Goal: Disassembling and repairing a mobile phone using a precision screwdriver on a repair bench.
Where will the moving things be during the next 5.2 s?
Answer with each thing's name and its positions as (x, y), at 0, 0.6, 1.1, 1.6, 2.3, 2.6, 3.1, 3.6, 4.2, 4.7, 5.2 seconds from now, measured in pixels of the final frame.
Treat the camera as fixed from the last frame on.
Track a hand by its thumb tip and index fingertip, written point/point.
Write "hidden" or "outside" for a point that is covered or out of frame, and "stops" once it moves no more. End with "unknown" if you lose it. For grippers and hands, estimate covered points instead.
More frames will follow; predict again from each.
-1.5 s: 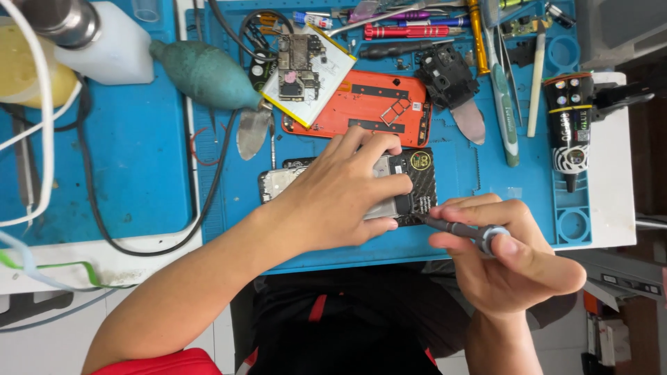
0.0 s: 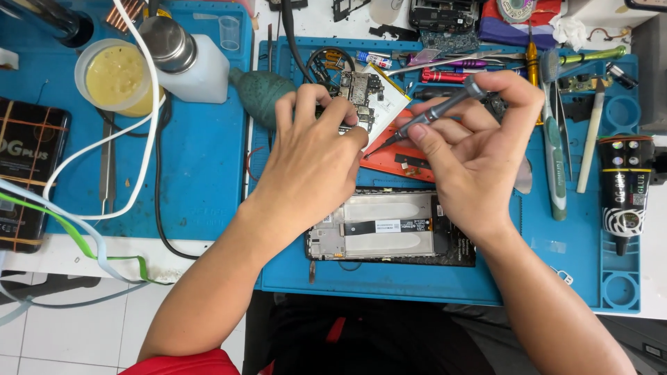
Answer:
blue-grey precision screwdriver: (436, 111) (472, 107) (474, 107) (477, 107) (483, 106) (483, 106) (483, 106) (484, 106) (484, 108) (485, 108) (464, 123)
left hand: (349, 151)/(349, 145) (403, 160)/(392, 136) (397, 152)/(388, 148) (394, 152)/(389, 142) (394, 152)/(390, 147) (392, 151)/(390, 149) (384, 150)/(384, 144) (381, 149)/(386, 138) (391, 154)/(396, 108) (389, 150)/(398, 99) (405, 169)/(405, 108)
right hand: (416, 130)/(476, 93) (460, 113)/(533, 77) (462, 116)/(537, 82) (465, 115)/(541, 82) (469, 113)/(549, 81) (470, 113)/(550, 81) (472, 112)/(551, 79) (472, 110)/(551, 80) (470, 114)/(548, 80) (471, 116)/(553, 81) (443, 153)/(516, 97)

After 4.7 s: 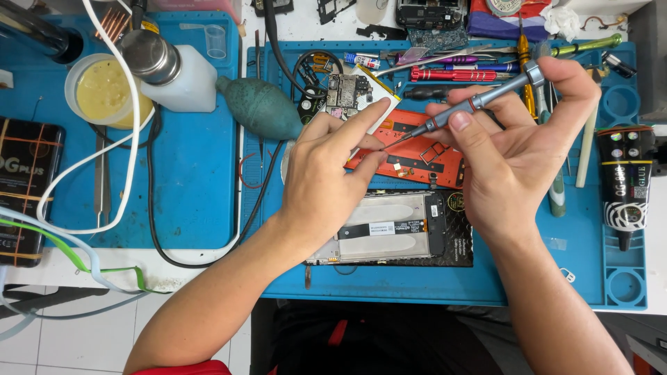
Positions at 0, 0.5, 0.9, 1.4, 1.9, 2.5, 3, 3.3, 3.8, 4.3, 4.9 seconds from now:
blue-grey precision screwdriver: (469, 105) (447, 123) (501, 195) (501, 213) (477, 225) (510, 236) (511, 229) (516, 236) (506, 239) (572, 238) (570, 236)
left hand: (379, 151)/(383, 100) (395, 170)/(392, 109) (419, 196)/(425, 182) (409, 175)/(411, 171) (375, 157)/(372, 149) (410, 264)/(422, 207) (412, 267)/(423, 205) (414, 266)/(427, 201) (413, 269)/(422, 208) (373, 147)/(361, 150) (374, 155)/(358, 163)
right hand: (456, 114)/(536, 76) (429, 153)/(497, 94) (481, 220)/(552, 178) (465, 233)/(550, 208) (470, 240)/(500, 219) (520, 250)/(568, 244) (523, 246)/(559, 229) (484, 238)/(586, 243) (498, 237)/(569, 256) (580, 235)/(664, 258) (569, 233)/(647, 251)

